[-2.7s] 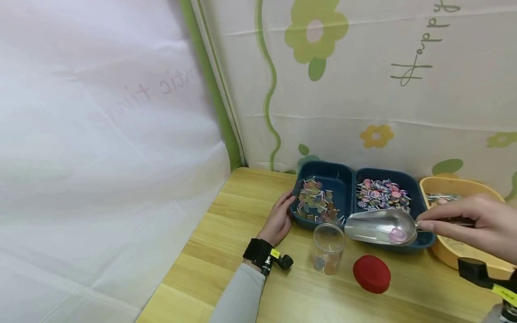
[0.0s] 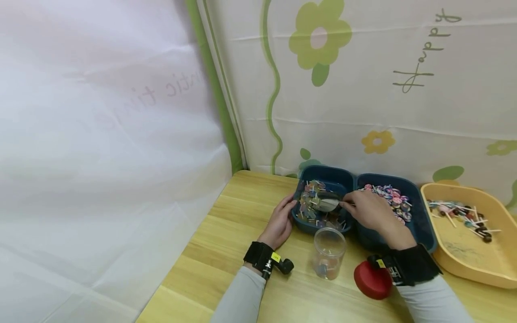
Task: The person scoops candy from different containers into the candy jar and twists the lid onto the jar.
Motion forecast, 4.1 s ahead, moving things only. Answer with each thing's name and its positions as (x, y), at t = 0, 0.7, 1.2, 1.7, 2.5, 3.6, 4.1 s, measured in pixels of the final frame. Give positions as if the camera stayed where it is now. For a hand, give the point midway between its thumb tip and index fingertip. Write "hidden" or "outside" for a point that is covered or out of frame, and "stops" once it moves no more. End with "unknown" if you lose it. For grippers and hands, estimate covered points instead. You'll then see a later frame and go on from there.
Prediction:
metal scoop: (326, 202) (315, 208) (317, 203) (332, 181) (372, 204) (368, 216) (326, 204)
yellow lollipop: hidden (303, 208) (302, 204) (324, 184) (382, 212) hidden hidden
right hand: (342, 208) (335, 211) (340, 208) (360, 192) (412, 207) (396, 220) (342, 208)

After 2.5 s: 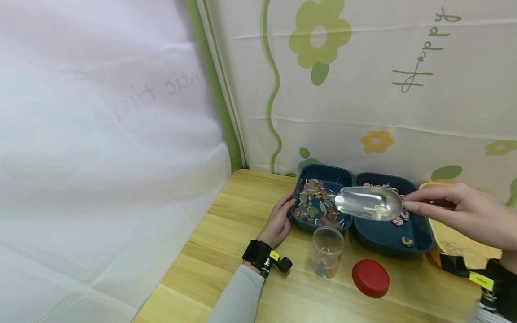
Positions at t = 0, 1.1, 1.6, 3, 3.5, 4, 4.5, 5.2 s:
metal scoop: (371, 203) (367, 215) (325, 203) (314, 202) (334, 182) (358, 179) (375, 221) (379, 237)
yellow lollipop: hidden hidden hidden (303, 205) (323, 184) (366, 190) (389, 230) hidden
right hand: (410, 206) (395, 219) (341, 208) (338, 207) (364, 191) (397, 191) (417, 220) (417, 236)

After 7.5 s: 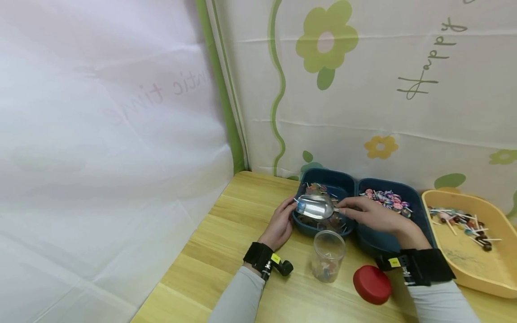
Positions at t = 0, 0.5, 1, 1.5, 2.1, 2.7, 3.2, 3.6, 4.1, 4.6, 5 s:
metal scoop: (316, 207) (324, 190) (351, 179) (379, 211) (379, 246) (377, 238) (348, 199) (329, 193) (323, 197) (318, 210) (317, 214)
blue lollipop: (301, 207) (313, 192) (360, 187) (393, 220) (357, 248) hidden hidden hidden hidden hidden hidden
right hand: (341, 213) (351, 201) (385, 193) (424, 215) (415, 245) (412, 238) (369, 206) (346, 201) (341, 203) (340, 212) (339, 222)

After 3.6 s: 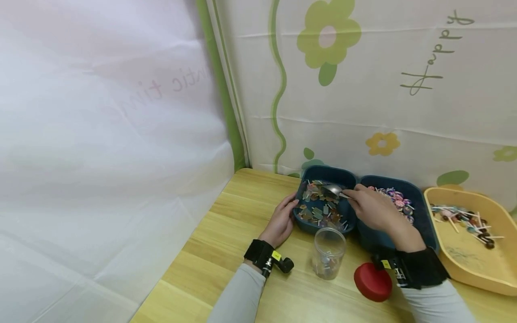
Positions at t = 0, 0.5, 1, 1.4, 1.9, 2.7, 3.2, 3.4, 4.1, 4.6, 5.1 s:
metal scoop: (330, 191) (324, 194) (319, 207) (318, 212) (317, 208) (323, 197) (345, 183) (358, 189) (377, 239) (377, 237) (355, 201)
orange lollipop: hidden hidden hidden (303, 212) (302, 205) (303, 195) (353, 192) (364, 197) (368, 243) hidden hidden
right hand: (347, 199) (343, 201) (341, 210) (340, 220) (342, 214) (351, 208) (381, 198) (399, 201) (416, 237) (417, 236) (383, 209)

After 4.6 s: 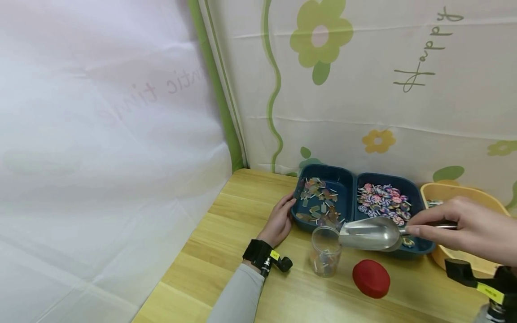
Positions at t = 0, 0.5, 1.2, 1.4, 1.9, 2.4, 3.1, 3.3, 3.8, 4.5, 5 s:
metal scoop: (372, 234) (351, 199) (322, 196) (316, 202) (313, 210) (314, 210) (317, 199) (325, 185) (340, 180) (370, 231) (369, 228)
pale pink lollipop: hidden hidden hidden hidden (298, 212) (298, 212) (310, 202) (318, 187) (351, 187) (376, 236) hidden
right hand: (412, 233) (378, 206) (339, 206) (334, 203) (338, 212) (341, 215) (347, 204) (356, 194) (378, 191) (408, 226) (407, 223)

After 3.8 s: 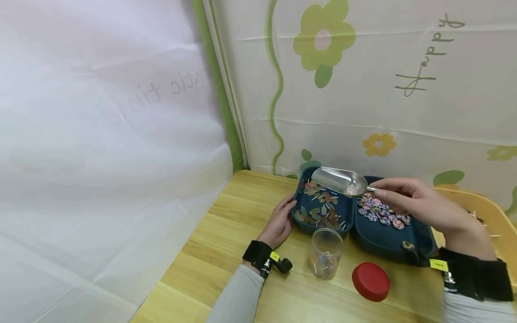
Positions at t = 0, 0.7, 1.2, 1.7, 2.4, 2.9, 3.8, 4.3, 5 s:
metal scoop: (342, 182) (371, 233) (370, 231) (347, 194) (333, 192) (319, 199) (316, 204) (322, 194) (345, 193)
pale pink lollipop: (352, 189) (376, 238) hidden hidden hidden hidden hidden hidden hidden
yellow lollipop: hidden hidden hidden hidden hidden (305, 200) (301, 202) (305, 193) (354, 201)
right hand: (379, 194) (409, 229) (408, 226) (370, 198) (347, 198) (335, 205) (342, 208) (351, 202) (387, 198)

